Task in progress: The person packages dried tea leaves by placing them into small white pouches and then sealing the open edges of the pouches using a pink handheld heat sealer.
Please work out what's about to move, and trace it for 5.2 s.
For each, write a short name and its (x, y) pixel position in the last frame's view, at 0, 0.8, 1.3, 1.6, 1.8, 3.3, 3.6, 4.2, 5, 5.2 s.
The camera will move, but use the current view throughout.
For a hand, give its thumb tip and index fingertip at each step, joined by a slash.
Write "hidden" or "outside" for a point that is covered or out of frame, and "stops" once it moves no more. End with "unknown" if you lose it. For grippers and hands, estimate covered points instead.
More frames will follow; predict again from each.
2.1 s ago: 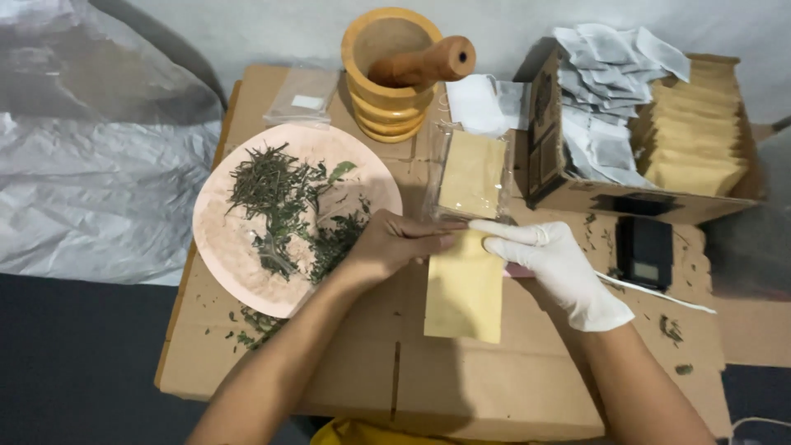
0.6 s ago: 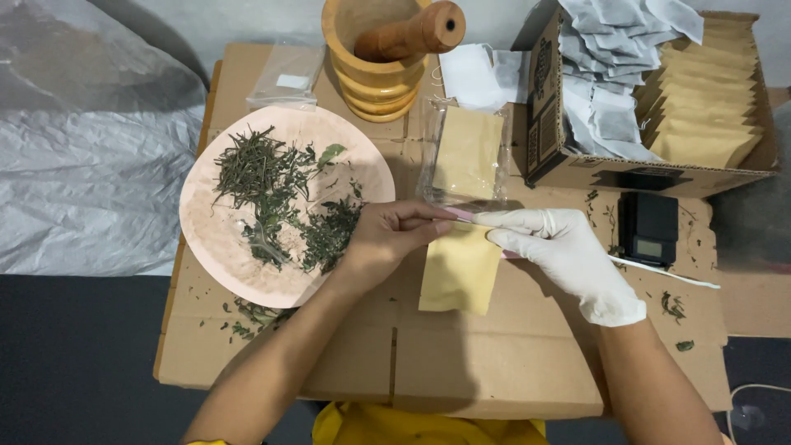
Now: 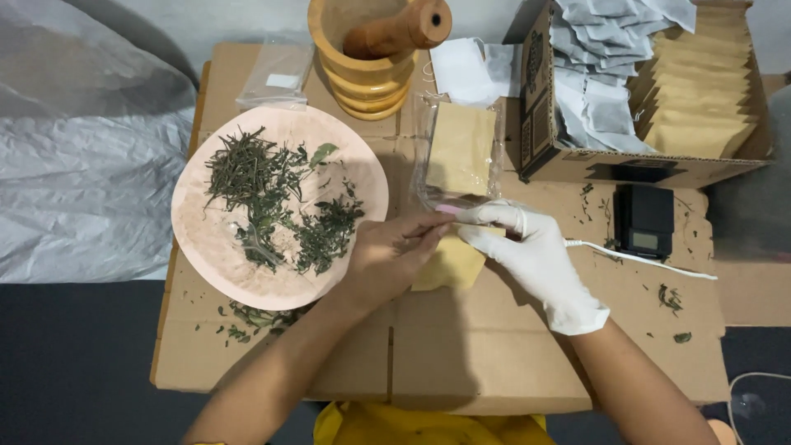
tan kraft paper pouch: (452, 260) (455, 267) (445, 272) (449, 267) (449, 263) (455, 259) (461, 286) (427, 226) (439, 248) (445, 251)
pink handheld heat sealer: (476, 220) (476, 220) (476, 220) (476, 220) (476, 220) (476, 220) (476, 220) (494, 236) (494, 220) (485, 230)
left hand: (440, 232)/(448, 221) (449, 227)/(450, 225) (436, 224)/(438, 224) (449, 230)/(447, 218) (455, 230)/(450, 226) (447, 223)/(446, 219) (445, 221)/(467, 226) (410, 194)/(409, 181) (431, 220)/(431, 208) (433, 218)/(437, 210)
right hand: (455, 238)/(457, 219) (467, 235)/(475, 234) (473, 240)/(479, 238) (475, 238)/(477, 237) (469, 240)/(473, 238) (472, 235)/(479, 233) (473, 251)/(479, 245) (474, 264)/(488, 209) (481, 237)/(478, 189) (468, 245)/(465, 205)

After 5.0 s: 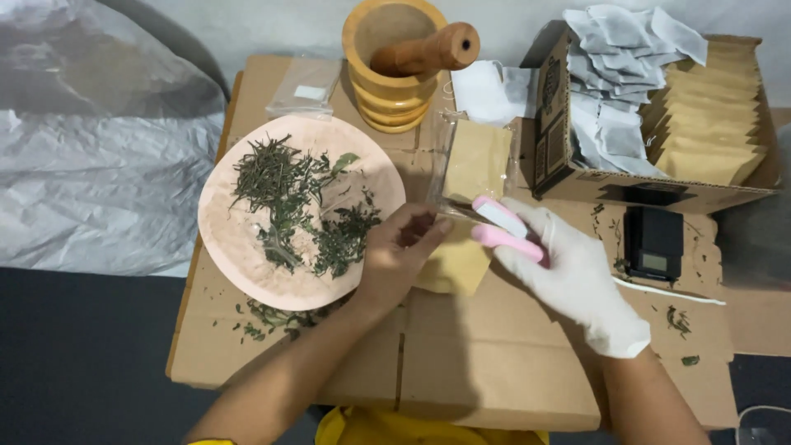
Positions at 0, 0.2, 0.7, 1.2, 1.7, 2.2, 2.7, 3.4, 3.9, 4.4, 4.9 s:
tan kraft paper pouch: (454, 260) (459, 263) (457, 253) (458, 254) (460, 263) (459, 266) (463, 260) (465, 257) (468, 254) (419, 216) (458, 243)
pink handheld heat sealer: (509, 234) (499, 245) (505, 246) (504, 246) (504, 249) (504, 255) (503, 257) (511, 247) (525, 239) (583, 211) (505, 254)
left hand: (448, 232)/(447, 220) (450, 230)/(453, 222) (447, 234)/(450, 224) (447, 237)/(451, 224) (458, 244)/(461, 235) (453, 249)/(458, 242) (462, 248)/(465, 236) (458, 237)/(457, 235) (446, 230)/(444, 227) (381, 193)/(383, 189) (450, 231)/(457, 220)
right hand: (495, 250)/(493, 205) (482, 257)/(479, 220) (483, 257)/(484, 216) (484, 265)/(483, 218) (489, 259)/(486, 228) (490, 260)/(506, 233) (491, 261)/(507, 235) (498, 254)/(491, 233) (499, 229)/(543, 282) (564, 204)/(567, 208) (485, 268)/(487, 238)

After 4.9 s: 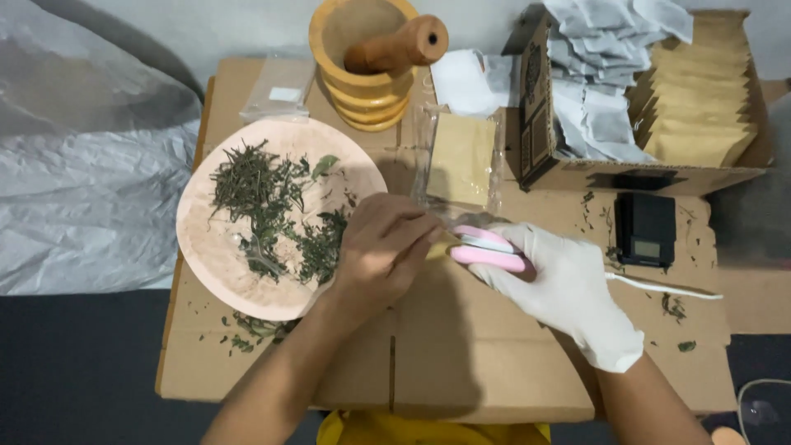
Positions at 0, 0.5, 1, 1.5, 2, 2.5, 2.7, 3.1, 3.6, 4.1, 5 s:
tan kraft paper pouch: (440, 245) (460, 190) (432, 206) (425, 204) (429, 199) (429, 202) (429, 219) (419, 206) (429, 203) stops
pink handheld heat sealer: (491, 252) (528, 222) (498, 241) (487, 247) (494, 235) (515, 214) (603, 195) (502, 240) (487, 242) (507, 217) (496, 230)
left hand: (431, 232)/(437, 221) (469, 282)/(467, 264) (467, 249)/(469, 270) (457, 247)/(468, 269) (458, 250)/(463, 278) (463, 261)/(465, 290) (459, 265)/(465, 290) (457, 248)/(469, 268) (465, 250)/(465, 285) (465, 260)/(463, 291) (461, 252)/(462, 279)
right hand: (470, 268)/(472, 236) (506, 228)/(504, 221) (478, 249)/(473, 242) (467, 255)/(465, 253) (479, 236)/(477, 249) (516, 207)/(516, 229) (591, 166)/(576, 203) (480, 254)/(483, 217) (472, 244)/(466, 249) (498, 203)/(501, 239) (487, 229)/(480, 242)

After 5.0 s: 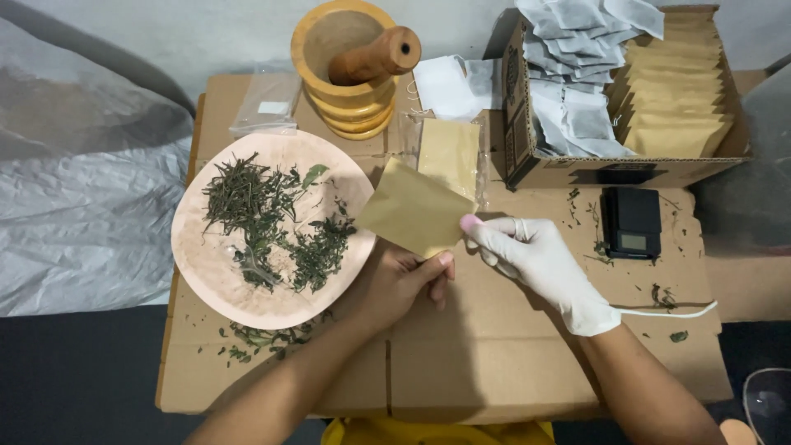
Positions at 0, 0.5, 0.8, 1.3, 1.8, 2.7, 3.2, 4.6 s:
tan kraft paper pouch: (415, 209) (412, 207) (414, 211) (442, 219) (446, 241) (448, 243) (444, 247) (428, 251)
pink handheld heat sealer: (482, 230) (519, 199) (481, 237) (483, 231) (481, 244) (481, 249) (480, 252) (486, 247)
left hand: (449, 253)/(451, 280) (449, 246)/(456, 267) (459, 238)/(458, 280) (451, 256)/(448, 224) (446, 246)/(444, 236) (443, 239)/(439, 231) (445, 247)/(445, 239) (406, 224)/(402, 225)
right hand: (473, 229)/(467, 242) (504, 193)/(500, 214) (462, 247)/(458, 233) (471, 237)/(482, 229) (467, 249)/(478, 222) (453, 266)/(465, 224) (458, 261)/(473, 243) (458, 255)/(466, 229)

